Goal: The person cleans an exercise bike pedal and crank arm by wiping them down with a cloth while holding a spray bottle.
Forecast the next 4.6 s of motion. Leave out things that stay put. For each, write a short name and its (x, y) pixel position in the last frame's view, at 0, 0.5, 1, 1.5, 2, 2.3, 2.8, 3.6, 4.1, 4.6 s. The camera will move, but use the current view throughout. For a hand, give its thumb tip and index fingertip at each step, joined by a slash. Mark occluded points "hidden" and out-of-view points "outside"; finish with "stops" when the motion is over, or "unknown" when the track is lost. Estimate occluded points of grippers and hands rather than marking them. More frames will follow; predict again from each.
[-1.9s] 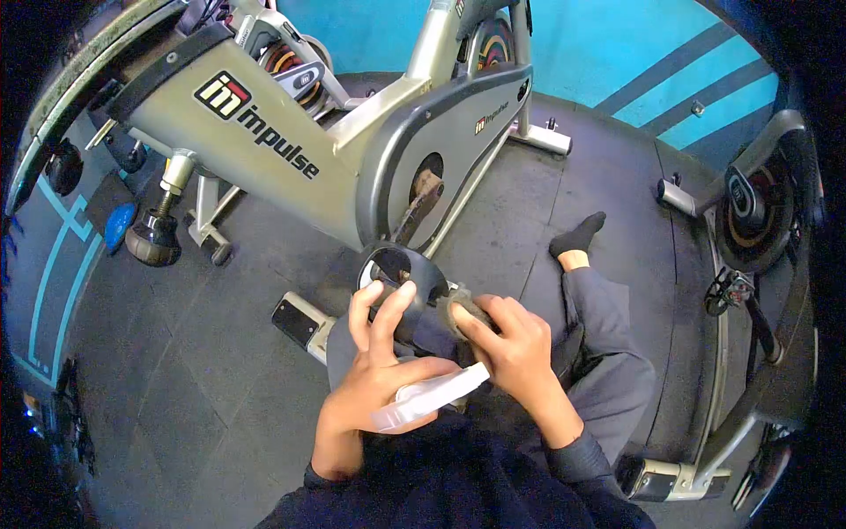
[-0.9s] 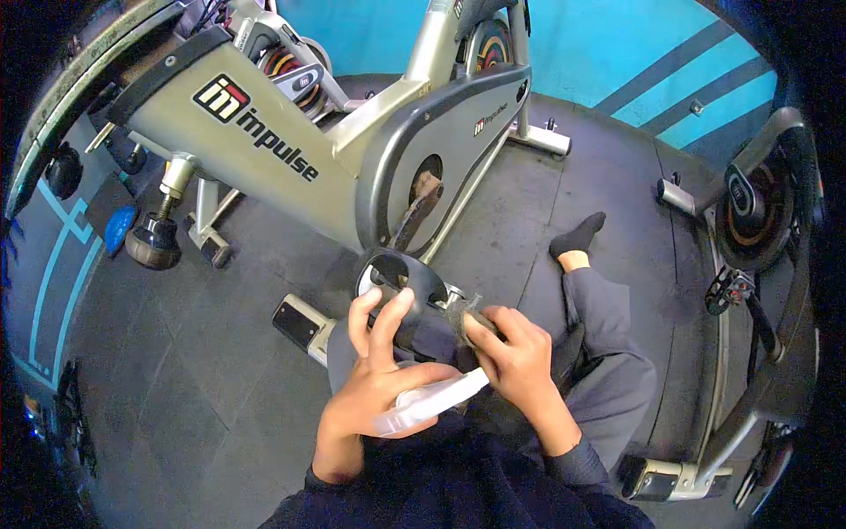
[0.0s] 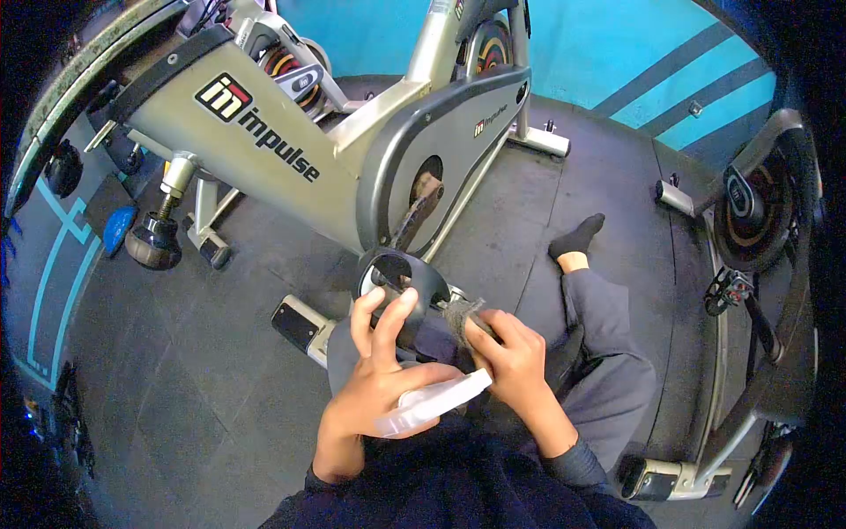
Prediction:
grey cleaning cloth: (467, 321) (465, 313) (473, 300) (469, 314) (467, 309) (464, 302) (464, 305) stops
right hand: (469, 345)/(457, 318) (462, 324)/(443, 303) (471, 308)/(452, 294) (476, 302)/(469, 282) (464, 306)/(454, 286) (462, 299)/(456, 282) (462, 304)/(455, 285) (458, 312)/(453, 292) (471, 327)/(464, 306) (466, 329)/(460, 309)

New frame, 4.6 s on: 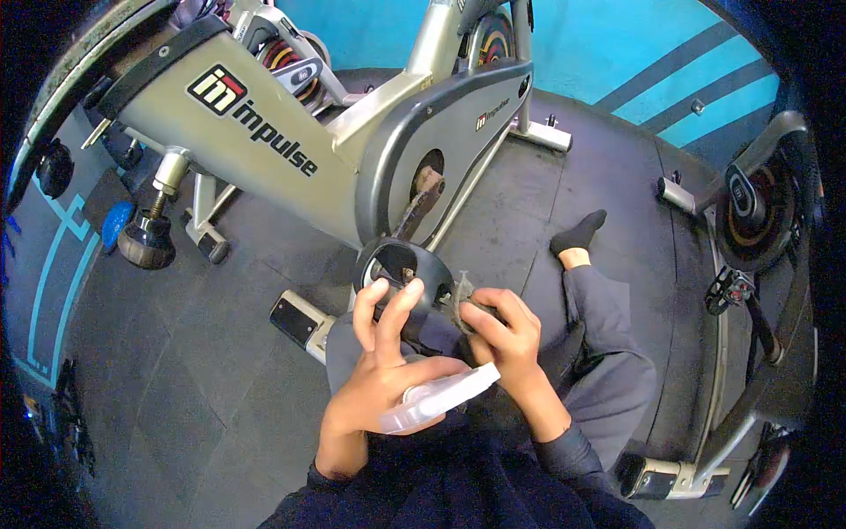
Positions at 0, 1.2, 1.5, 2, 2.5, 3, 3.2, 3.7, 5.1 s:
white spray bottle: (438, 401) (434, 403) (436, 401) (432, 406) (426, 407) (418, 404) (416, 404) (410, 400) (416, 404)
grey cleaning cloth: (464, 307) (470, 311) (461, 307) (467, 312) (466, 292) (478, 313) (482, 306) (495, 313) (466, 284)
left hand: (450, 398)/(458, 367) (447, 405)/(453, 371) (449, 402)/(455, 370) (442, 404)/(453, 374) (436, 403)/(450, 377) (439, 398)/(446, 372) (441, 401)/(448, 374) (440, 398)/(437, 369) (443, 399)/(448, 372)
right hand: (469, 328)/(462, 308) (472, 333)/(468, 314) (466, 328)/(460, 310) (469, 331)/(466, 314) (474, 313)/(474, 290) (481, 334)/(481, 315) (486, 332)/(477, 308) (490, 316)/(477, 305) (467, 319)/(460, 285)

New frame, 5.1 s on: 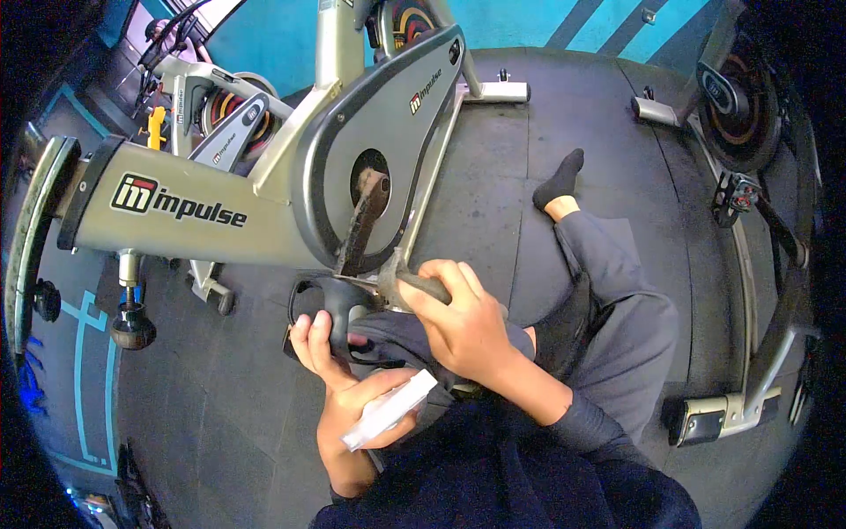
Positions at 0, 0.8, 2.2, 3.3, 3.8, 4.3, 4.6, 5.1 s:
white spray bottle: (389, 411) (403, 423) (412, 445) stops
grey cleaning cloth: (407, 283) (426, 291) (351, 288) (356, 286) (400, 299) (366, 296) (337, 291) (351, 292)
bike pedal with black toe cage: (346, 307) (352, 322) (373, 339) stops
left hand: (419, 400)/(411, 375) (419, 399)/(420, 388) (422, 410)/(424, 404) stops
right hand: (422, 317)/(398, 286) (452, 319)/(416, 296) (388, 307)/(348, 297) (395, 302)/(356, 291) (427, 283)/(385, 282) (374, 312)/(387, 299) (345, 299)/(359, 289) (370, 303)/(381, 298)

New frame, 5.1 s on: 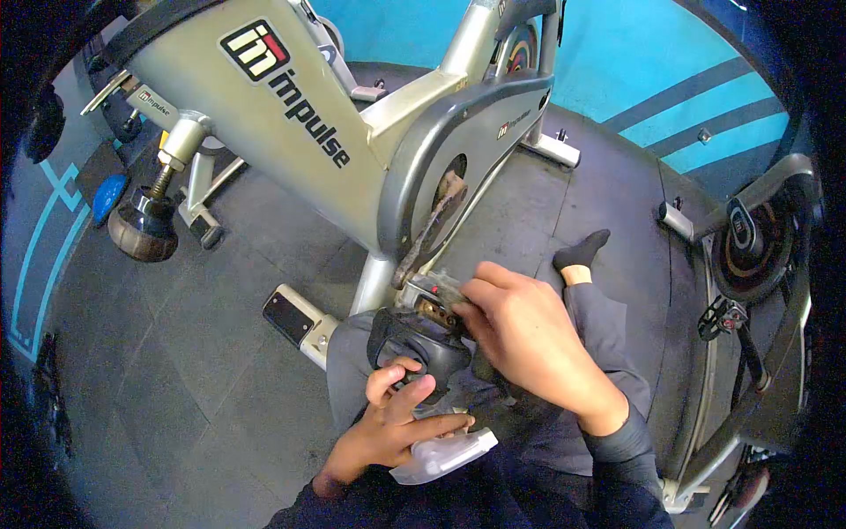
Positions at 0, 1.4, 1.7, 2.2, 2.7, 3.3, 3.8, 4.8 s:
white spray bottle: (440, 455) (440, 454) (438, 458) (437, 458) (438, 458) (438, 461) (439, 457) (433, 439)
grey cleaning cloth: (449, 291) (432, 283) (441, 287) (406, 274) (406, 276) (412, 281) (410, 282) (485, 356)
left hand: (451, 424)/(468, 419) (450, 426)/(467, 420) (449, 427)/(465, 421) (447, 428)/(465, 422) (445, 430)/(464, 422) (447, 431)/(468, 424) (448, 430)/(468, 423) (441, 403)/(461, 404)
right hand: (466, 309)/(482, 309) (449, 297)/(460, 291) (458, 309)/(469, 303) (420, 294)/(430, 286) (420, 294)/(426, 287) (423, 294)/(422, 288) (421, 297)/(419, 288) (429, 289)/(423, 281)

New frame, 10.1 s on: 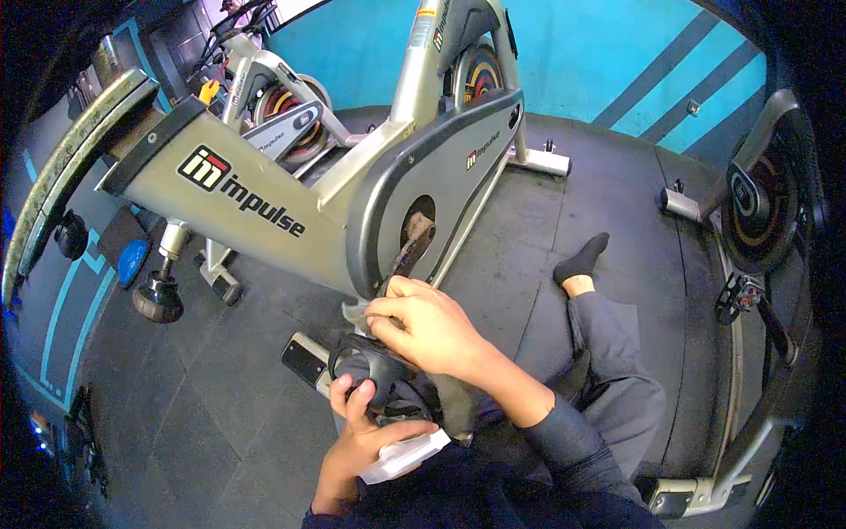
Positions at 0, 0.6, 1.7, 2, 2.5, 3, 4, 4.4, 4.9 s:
white spray bottle: (402, 456) (409, 451) (413, 457) (396, 456) (388, 454) (385, 452) (375, 452) stops
left hand: (421, 441)/(430, 430) (433, 433)/(438, 422) (429, 422)/(439, 423) (405, 434)/(418, 426) (397, 433)/(410, 424) (393, 440)/(403, 426) (388, 456)/(393, 430) (388, 456)/(390, 429) (385, 462)/(389, 436)

